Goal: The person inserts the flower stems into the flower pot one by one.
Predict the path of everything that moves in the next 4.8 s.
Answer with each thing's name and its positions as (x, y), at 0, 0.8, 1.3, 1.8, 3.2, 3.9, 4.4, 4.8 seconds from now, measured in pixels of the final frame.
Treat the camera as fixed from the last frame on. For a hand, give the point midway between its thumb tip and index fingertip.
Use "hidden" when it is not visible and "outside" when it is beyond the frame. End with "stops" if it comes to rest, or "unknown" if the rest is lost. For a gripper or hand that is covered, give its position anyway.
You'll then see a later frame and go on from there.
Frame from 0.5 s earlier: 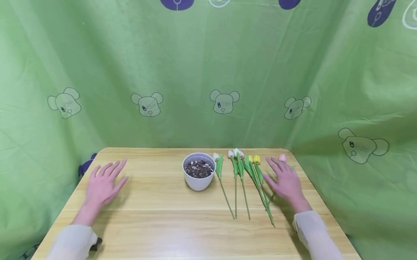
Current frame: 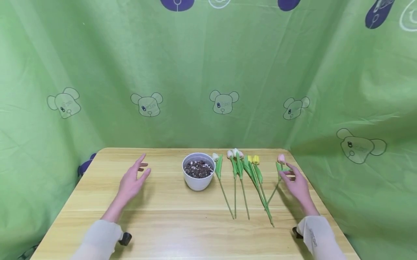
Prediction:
pink artificial tulip: (280, 180) (280, 180) (277, 179) (274, 176) (270, 175) (266, 170) (262, 164) (258, 155)
left hand: (159, 161) (192, 161) (196, 164) stops
right hand: (293, 166) (290, 181) (286, 183) (284, 183) (281, 181) (277, 173) (272, 168) (267, 163)

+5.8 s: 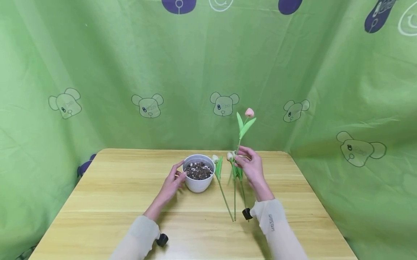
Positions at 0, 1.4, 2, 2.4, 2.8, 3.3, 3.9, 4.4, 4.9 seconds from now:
pink artificial tulip: (240, 141) (211, 129) (202, 129) (199, 130) (197, 131) (192, 133) (190, 132) (188, 134) (187, 136)
right hand: (246, 151) (216, 140) (208, 139) (205, 140) (203, 141) (200, 143) (198, 144) (198, 146) (198, 149)

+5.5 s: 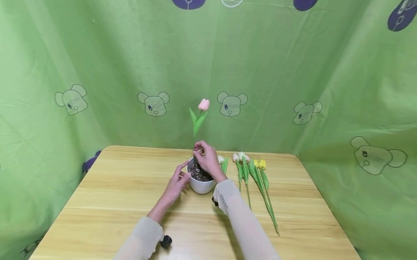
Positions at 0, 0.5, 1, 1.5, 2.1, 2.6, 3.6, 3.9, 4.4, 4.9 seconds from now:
pink artificial tulip: (194, 135) (193, 137) (193, 137) (194, 134) (196, 132) (215, 155) stops
right hand: (204, 150) (204, 151) (204, 151) (205, 148) (207, 147) (212, 146) (235, 152) (240, 155) (263, 164) (278, 176)

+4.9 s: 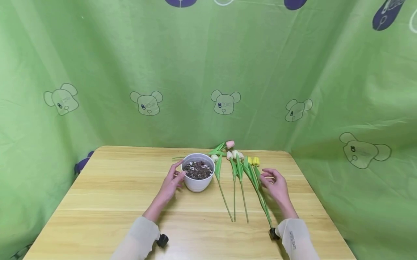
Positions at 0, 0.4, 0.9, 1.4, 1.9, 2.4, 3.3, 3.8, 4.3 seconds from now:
yellow artificial tulip: (261, 189) (261, 189) (261, 189) (260, 188) (261, 186) (262, 170) (238, 145) (222, 137) (209, 130)
right hand: (271, 172) (270, 174) (272, 182) (270, 186) (272, 185) (271, 172) (247, 149) (230, 138) (218, 134)

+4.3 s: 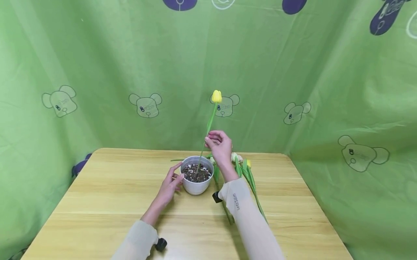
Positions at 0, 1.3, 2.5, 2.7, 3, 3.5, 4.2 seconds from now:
yellow artificial tulip: (208, 132) (195, 132) (187, 137) (186, 138) (186, 139) (185, 141) (189, 140)
right hand: (217, 136) (204, 136) (195, 146) (195, 149) stops

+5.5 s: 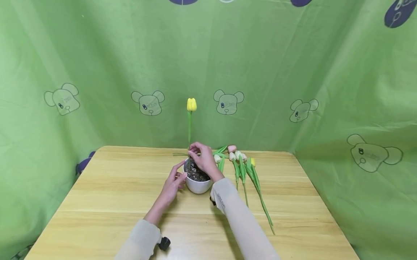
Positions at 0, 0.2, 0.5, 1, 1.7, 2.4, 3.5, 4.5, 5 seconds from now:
right hand: (199, 150) (199, 150) (198, 150) (198, 150) (198, 149) (198, 148) (199, 148) (205, 146) (211, 148)

